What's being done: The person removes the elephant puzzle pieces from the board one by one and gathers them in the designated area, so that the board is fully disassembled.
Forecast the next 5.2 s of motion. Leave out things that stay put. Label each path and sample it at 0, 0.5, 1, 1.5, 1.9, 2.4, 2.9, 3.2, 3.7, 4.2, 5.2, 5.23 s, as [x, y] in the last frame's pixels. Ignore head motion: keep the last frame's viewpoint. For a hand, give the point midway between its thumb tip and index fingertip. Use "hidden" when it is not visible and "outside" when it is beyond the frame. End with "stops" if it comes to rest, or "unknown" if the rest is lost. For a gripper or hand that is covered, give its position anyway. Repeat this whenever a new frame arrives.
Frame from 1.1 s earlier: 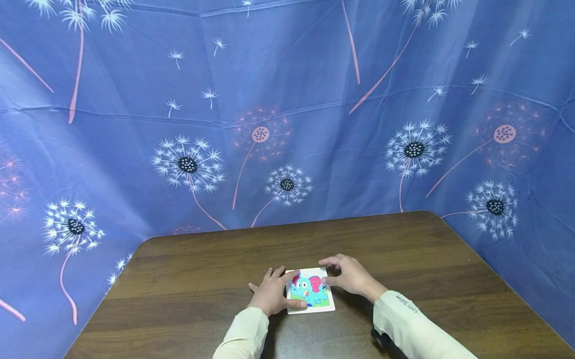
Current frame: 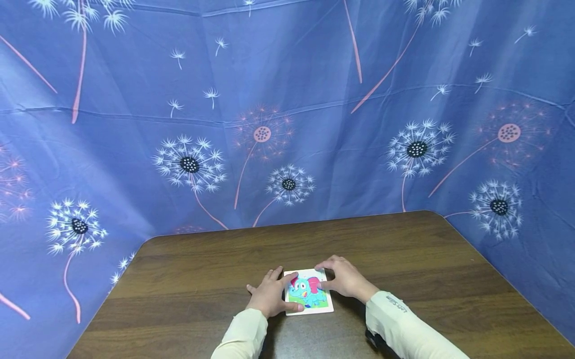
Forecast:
white and pink corner puzzle piece: [317, 277] [317, 276] [318, 276] [317, 276] [317, 277] [318, 276] [318, 273] [321, 270] [332, 270] [336, 272] [333, 266] [333, 266]
right hand: [322, 282] [322, 283] [322, 282] [322, 282] [323, 281] [323, 281] [324, 278] [329, 274] [340, 274] [344, 275] [342, 269] [342, 269]

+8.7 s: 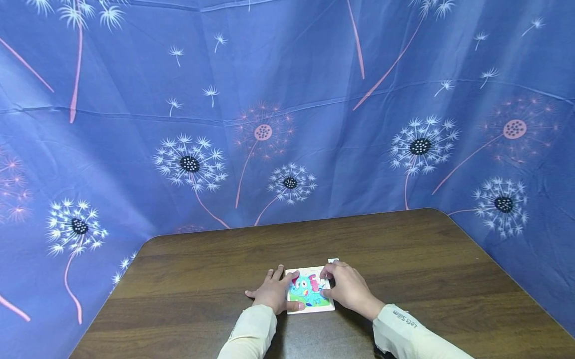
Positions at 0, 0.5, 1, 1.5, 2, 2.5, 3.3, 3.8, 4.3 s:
pink, blue and white puzzle piece: [319, 285] [319, 284] [319, 284] [319, 284] [320, 284] [320, 285] [333, 273] [348, 265] [352, 261]
right hand: [327, 292] [327, 291] [326, 291] [327, 290] [327, 290] [328, 293] [340, 279] [356, 269] [362, 265]

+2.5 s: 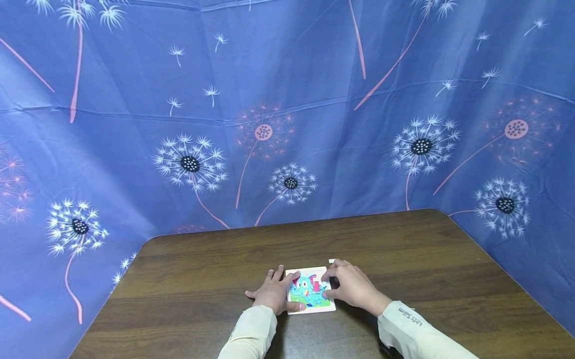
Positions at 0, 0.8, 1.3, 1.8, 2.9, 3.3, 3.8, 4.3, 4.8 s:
pink, blue and white puzzle piece: [321, 285] [333, 273] [349, 265] [353, 261] stops
right hand: [328, 293] [341, 279] [357, 270] [363, 266] [361, 265] [361, 265] [354, 270] [345, 282] [334, 294]

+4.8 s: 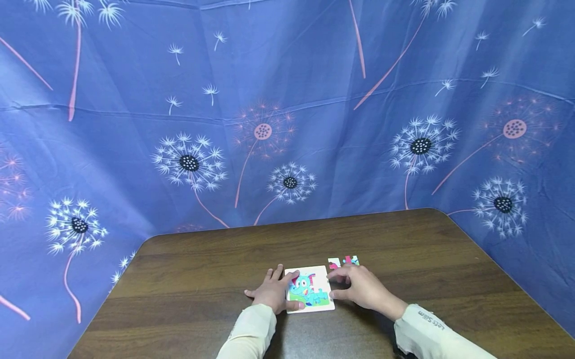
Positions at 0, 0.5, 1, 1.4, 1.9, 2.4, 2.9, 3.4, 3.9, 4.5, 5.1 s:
blue and green corner puzzle piece: [322, 298] [322, 298] [321, 296] [322, 295] [323, 294] [321, 293] [320, 291] [328, 283] [341, 274] [355, 267] [369, 262]
right hand: [333, 292] [327, 299] [327, 301] [327, 300] [329, 297] [328, 300] [328, 297] [335, 287] [349, 281] [363, 275] [377, 268]

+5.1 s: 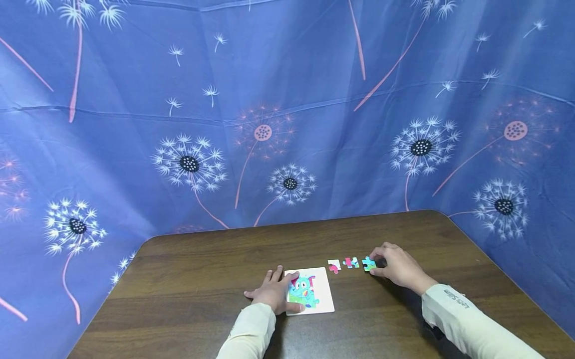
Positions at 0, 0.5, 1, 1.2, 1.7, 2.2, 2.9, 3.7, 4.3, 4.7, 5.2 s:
right hand: [377, 270] [379, 265] [380, 266] [379, 266] [375, 268] [364, 274] [347, 284] [330, 288] [322, 289] stops

